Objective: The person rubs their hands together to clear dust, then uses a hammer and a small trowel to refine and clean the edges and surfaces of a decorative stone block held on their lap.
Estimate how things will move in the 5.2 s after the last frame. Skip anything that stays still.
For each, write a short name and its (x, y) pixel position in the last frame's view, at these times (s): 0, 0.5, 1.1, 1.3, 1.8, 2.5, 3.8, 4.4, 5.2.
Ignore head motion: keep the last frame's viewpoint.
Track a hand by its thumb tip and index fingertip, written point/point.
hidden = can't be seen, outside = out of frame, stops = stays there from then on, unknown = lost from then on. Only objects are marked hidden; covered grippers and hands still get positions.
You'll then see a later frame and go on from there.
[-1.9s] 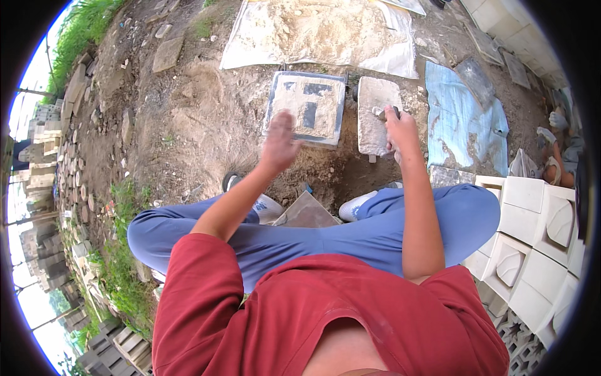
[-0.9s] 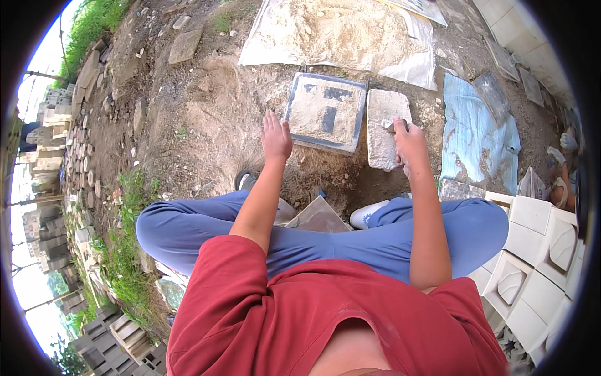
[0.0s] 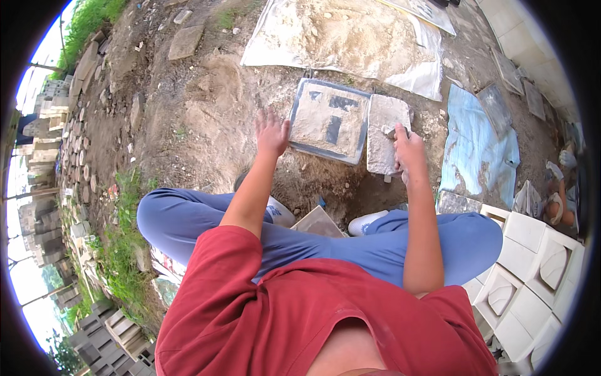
flat rectangular trowel: (386, 134) (378, 129) (397, 125) (412, 128) (421, 136) (420, 141) (409, 135) (405, 134) (344, 133)
left hand: (301, 125)/(289, 105) (316, 89)/(302, 74) (358, 102)/(341, 82) (382, 111)/(370, 89) (387, 163)/(385, 136) (394, 168)/(399, 146) (306, 100)/(288, 85) (283, 108)/(262, 100) (277, 121)/(294, 118)
right hand: (401, 126)/(398, 144) (389, 118)/(386, 135) (413, 117)/(404, 133) (431, 121)/(418, 135) (444, 129)/(427, 142) (445, 136)/(428, 147) (429, 125)/(415, 139) (417, 125)/(408, 137) (351, 130)/(366, 132)

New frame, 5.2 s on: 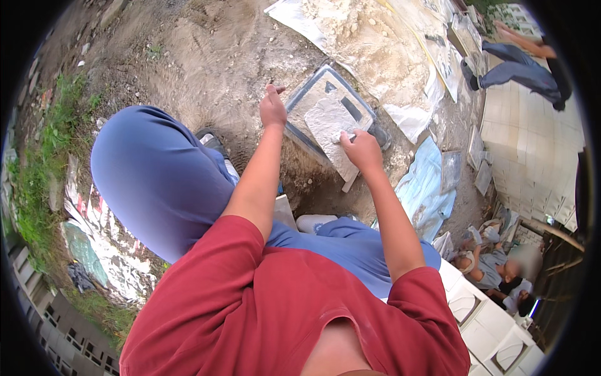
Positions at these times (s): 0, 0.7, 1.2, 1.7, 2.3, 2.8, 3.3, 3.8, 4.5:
flat rectangular trowel: (332, 132) (323, 135) (325, 131) (322, 132) (321, 130) (322, 129) (321, 119) (368, 134) (351, 139)
left hand: (268, 85)/(282, 89) (317, 75)/(306, 63) (320, 86)/(310, 66) (327, 82)/(317, 61) (342, 76)/(336, 54) (340, 82)/(338, 62) (295, 71)/(289, 61) (317, 119)/(322, 92) (327, 113)/(325, 105)
right hand: (344, 134)/(352, 141) (326, 129)/(336, 137) (326, 142)/(337, 144) (322, 142)/(330, 144) (320, 141)/(328, 142) (318, 137)/(326, 138) (319, 132)/(332, 128) (368, 139)/(373, 144) (355, 138)/(349, 149)

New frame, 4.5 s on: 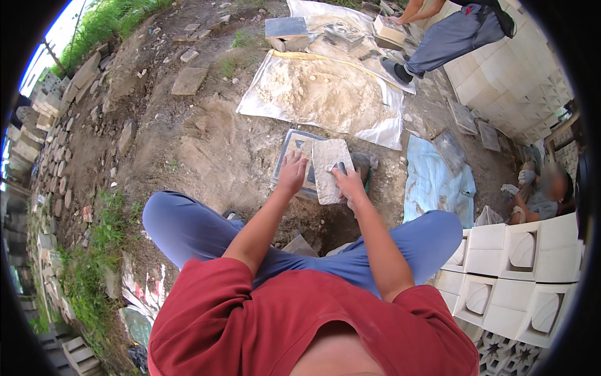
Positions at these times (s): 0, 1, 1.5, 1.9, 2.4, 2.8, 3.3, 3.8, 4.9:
flat rectangular trowel: (332, 170) (305, 173) (304, 175) (307, 174) (311, 161) (307, 164) (271, 151) (289, 173) (282, 182)
left hand: (307, 162)/(306, 158) (292, 179)/(294, 177) (280, 171)/(285, 173) (283, 170)/(287, 173) (306, 170)/(297, 162) (301, 166)/(288, 172) (266, 150)/(254, 162) (291, 176)/(278, 182) (291, 184)/(279, 190)
right hand: (333, 168)/(335, 179) (308, 167)/(309, 179) (327, 155)/(330, 160) (332, 157)/(329, 158) (336, 151)/(333, 152) (330, 154)/(327, 154) (357, 132)/(351, 135) (349, 133)/(343, 138) (269, 135)/(276, 125)

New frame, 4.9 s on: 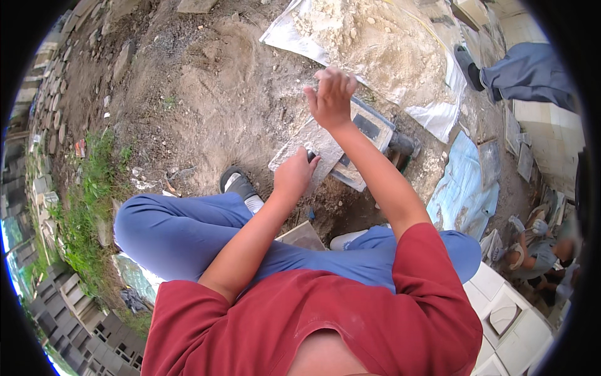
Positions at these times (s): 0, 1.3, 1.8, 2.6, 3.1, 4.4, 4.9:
flat rectangular trowel: (308, 150) (308, 146) (318, 145) (273, 119) (281, 119) (312, 153) (312, 139)
left hand: (319, 158)/(302, 160) (319, 157)/(301, 159) (321, 149)/(303, 152) (271, 113)/(264, 124) (282, 112)/(272, 125) (313, 150)/(296, 156) (312, 134)/(293, 134)
right hand: (305, 88)/(317, 76) (322, 90)/(327, 114) (355, 89)/(354, 111) unknown

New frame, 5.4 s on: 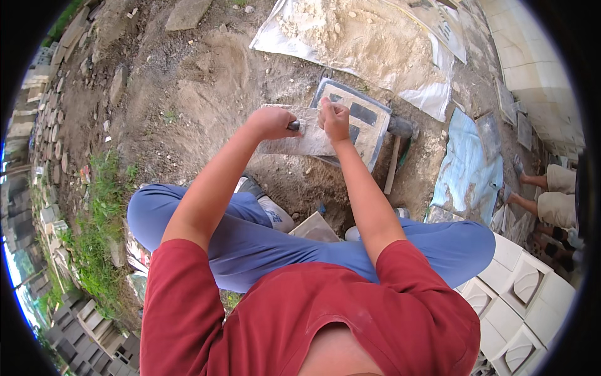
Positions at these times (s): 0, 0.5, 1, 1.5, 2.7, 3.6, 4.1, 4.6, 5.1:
flat rectangular trowel: (297, 133) (292, 133) (295, 131) (306, 110) (307, 114) (333, 89) (390, 103) (404, 125) (398, 121)
rubber mallet with wooden handle: (398, 137) (398, 137) (398, 137) (398, 137) (398, 137) (398, 137) (408, 131) (474, 160) (461, 150)
left hand: (301, 137)/(284, 131) (297, 139)/(283, 132) (294, 135)/(281, 128) (303, 112)/(287, 106) (308, 118)/(298, 110) (323, 91)/(311, 88) (382, 105)/(384, 106) (406, 128)/(402, 129) (397, 127)/(396, 127)
right hand: (324, 97)/(329, 118) (307, 111)/(314, 126) (344, 98)/(343, 119) (376, 93)/(375, 117) (334, 99)/(336, 117) (409, 115)/(409, 123) (402, 139)/(404, 143) (462, 163)/(464, 172) (449, 159)/(451, 168)

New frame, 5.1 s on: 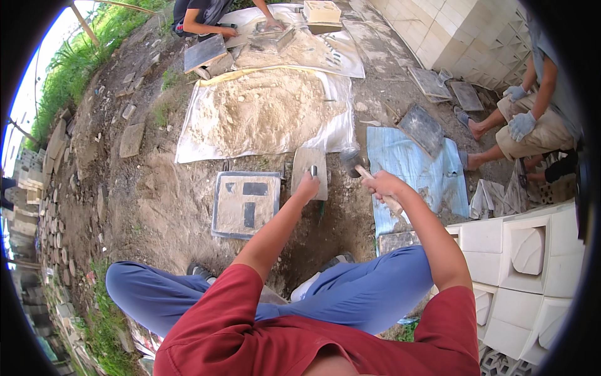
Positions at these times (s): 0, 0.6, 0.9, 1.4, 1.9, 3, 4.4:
rubber mallet with wooden handle: (360, 169) (312, 164) (268, 175) (207, 214) (196, 220) (244, 205) (216, 220)
left hand: (314, 177)/(314, 178) (274, 188)/(272, 176) (247, 214)/(229, 200) (247, 216)/(227, 203) (241, 220)/(223, 208) (251, 229)/(243, 210) (219, 213)/(227, 215)
right hand: (363, 183)/(371, 190) (326, 182)/(334, 185) (294, 189)/(305, 192) (251, 218)/(266, 224) (231, 219)/(236, 230) (262, 212)/(264, 223) (248, 228)/(261, 233)

